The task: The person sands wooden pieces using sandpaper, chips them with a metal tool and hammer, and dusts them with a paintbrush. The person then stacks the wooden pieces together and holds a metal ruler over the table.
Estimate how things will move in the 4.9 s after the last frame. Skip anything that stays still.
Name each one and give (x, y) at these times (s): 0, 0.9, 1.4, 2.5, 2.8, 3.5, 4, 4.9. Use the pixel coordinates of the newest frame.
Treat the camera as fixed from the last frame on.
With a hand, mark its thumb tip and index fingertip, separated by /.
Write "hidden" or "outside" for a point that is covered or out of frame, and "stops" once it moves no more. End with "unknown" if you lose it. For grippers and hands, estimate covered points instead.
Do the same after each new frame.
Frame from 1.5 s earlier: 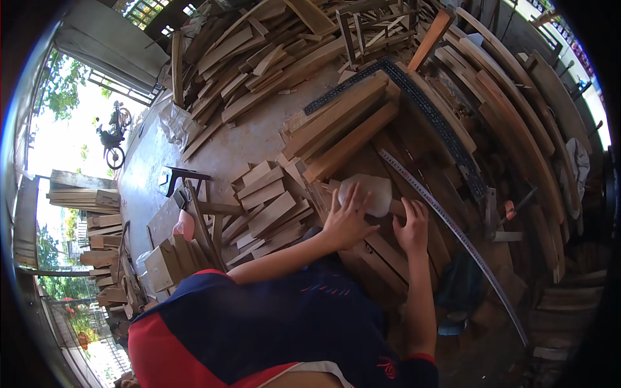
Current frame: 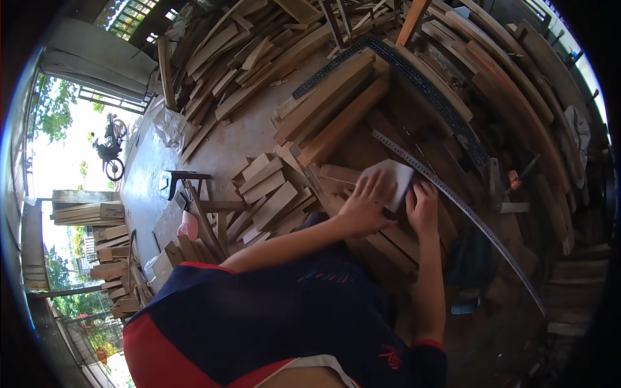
folded sandpaper sheet: (390, 182) (389, 181) (422, 192) (421, 182) (440, 185) (454, 227) (485, 268) (459, 243)
wooden slat with tenons: (365, 181) (366, 186) (380, 186) (374, 218) (374, 211) (410, 232) (391, 166) (391, 166)
claw hammer: hidden hidden hidden hidden hidden hidden (452, 168) (429, 155)
left hand: (392, 221)/(390, 181) (365, 211)/(353, 171) (361, 196)/(361, 175) (358, 223)/(353, 220) (346, 239)/(339, 232) (390, 239)/(392, 223) (437, 170)/(441, 153) (398, 153)/(403, 142)
right hand: (409, 190)/(412, 180) (389, 199)/(392, 180) (429, 209)/(432, 190) (428, 190)/(425, 194) (445, 192)/(446, 195) (459, 232)/(454, 231) (489, 269)/(485, 269) (461, 246)/(462, 244)

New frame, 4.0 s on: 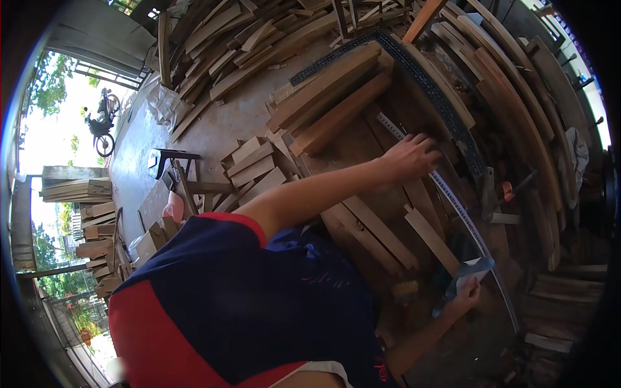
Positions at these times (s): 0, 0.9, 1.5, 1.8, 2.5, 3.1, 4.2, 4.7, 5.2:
folded sandpaper sheet: (470, 275) (447, 248) (416, 206) (420, 204) (422, 202) (419, 200) (384, 143) (382, 142) (383, 136)
claw hammer: (448, 173) (427, 158) (332, 161) (328, 175) (328, 161) (336, 162) (338, 151) (333, 152) (335, 165)
left hand: (432, 173)/(438, 156) (395, 152)/(401, 141) (318, 182)/(312, 197) (313, 194)/(305, 204) (315, 185)/(310, 196) (321, 182)/(314, 190) (321, 168)/(317, 186) (320, 164)/(313, 179) (325, 186)/(321, 204)
right hand: (474, 277)/(470, 276) (448, 252)/(449, 249) (421, 208)/(426, 215) (424, 208)/(428, 212) (414, 211)/(439, 195) (416, 205)/(435, 187) (398, 145)/(399, 137) (399, 133)/(399, 136) (402, 141)/(406, 131)

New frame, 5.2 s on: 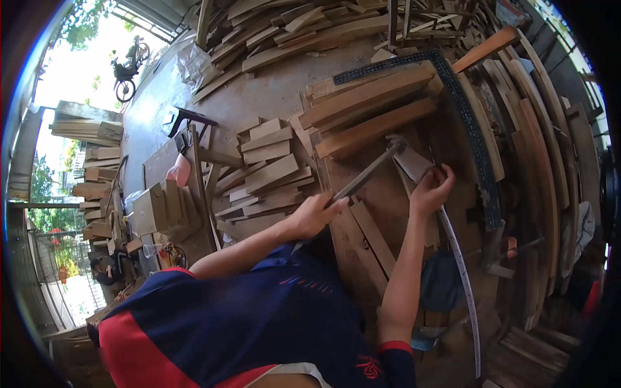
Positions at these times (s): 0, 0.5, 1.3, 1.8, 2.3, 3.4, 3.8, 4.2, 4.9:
folded sandpaper sheet: (413, 162) (403, 156) stops
claw hammer: (359, 179) (358, 170) (356, 166) (365, 167) (355, 171) (359, 172) (352, 175) (367, 175) (364, 178)
left hand: (344, 199)/(334, 214) (342, 186)/(331, 192) (339, 186)/(329, 190) (342, 186)/(333, 188) (341, 188)/(332, 198) (340, 187)/(330, 189) (333, 189)/(322, 191) (343, 190)/(331, 193) (341, 193)/(327, 197)
right hand: (431, 173)/(437, 165) (413, 173)/(419, 160) (402, 170)/(419, 163) (401, 171)/(417, 165) (401, 172)/(418, 164) (398, 174)/(417, 163) stops

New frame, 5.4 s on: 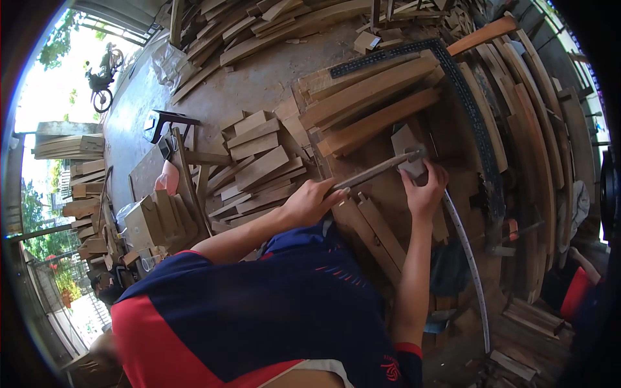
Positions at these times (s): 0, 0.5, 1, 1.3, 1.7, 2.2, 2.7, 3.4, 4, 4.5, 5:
folded sandpaper sheet: (408, 149) (410, 151) (410, 152) (410, 152) (412, 155) (415, 154) (413, 149) (414, 152) (416, 156) stops
claw hammer: (370, 174) (374, 174) (376, 173) (375, 166) (369, 157) (370, 162) (375, 172) (378, 175) (379, 171) stops
left hand: (346, 193)/(335, 195) (351, 187)/(333, 188) (350, 186)/(332, 183) (352, 182)/(337, 182) (351, 173)/(337, 173) (348, 183)/(333, 187) (353, 189)/(336, 196) (356, 190)/(342, 197) (356, 186)/(340, 190) (356, 183)/(342, 187) (357, 184)/(343, 184)
right hand: (405, 173)/(423, 161) (407, 172)/(426, 163) (408, 172)/(426, 163) (407, 171)/(426, 164) (408, 171)/(426, 163) (410, 172)/(428, 166) (410, 171)/(428, 165) (411, 172)/(428, 166) (416, 178)/(438, 163) unknown

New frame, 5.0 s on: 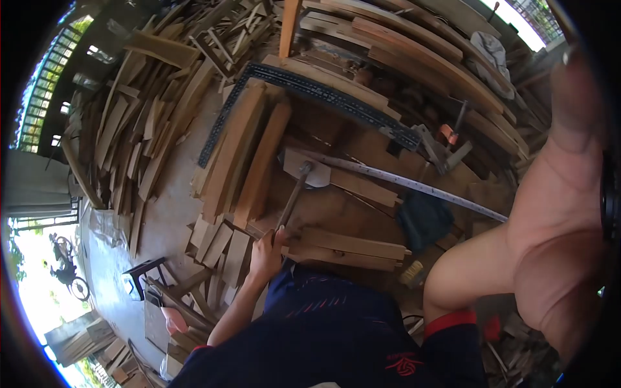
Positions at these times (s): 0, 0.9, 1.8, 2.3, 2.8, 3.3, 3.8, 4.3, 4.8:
folded sandpaper sheet: (307, 169) (307, 169) (338, 173) (384, 194) (383, 195) (383, 194) (382, 194) (368, 200) (366, 193)
claw hammer: (292, 199) (327, 190) (399, 220) (403, 227) (404, 231) (406, 224) (398, 228) (391, 227) (387, 218)
left hand: (282, 228)/(276, 235) (313, 225)/(307, 229) (316, 184)/(331, 166) (375, 213)/(381, 181) (368, 209)/(381, 181) (366, 209)/(376, 176) (364, 207)/(375, 176) (349, 206)/(360, 187) (356, 207)/(351, 179)

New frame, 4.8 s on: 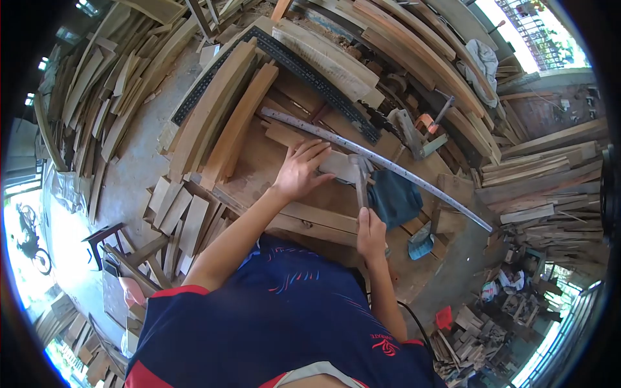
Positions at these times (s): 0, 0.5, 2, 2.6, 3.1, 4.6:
folded sandpaper sheet: (342, 166) (342, 162) (401, 224) stops
wooden slat with tenons: (301, 143) (301, 143) (301, 143) (301, 143) (301, 143) (329, 154)
claw hammer: (362, 193) (349, 193) (422, 235) (413, 240) (397, 250) hidden
pair of wooden slats: (316, 222) (316, 222) (316, 222) (320, 224) (317, 212) (326, 169)
left hand: (330, 178)/(329, 149) (321, 176)/(324, 146) (372, 228)/(378, 188) (300, 232)/(313, 204) (298, 224)/(312, 192) (304, 171)/(317, 140)
right hand: (362, 207)/(359, 221) (353, 206)/(355, 221) (414, 242)/(416, 251) (409, 237)/(417, 237) (329, 228)/(342, 199) (331, 184)/(349, 156)

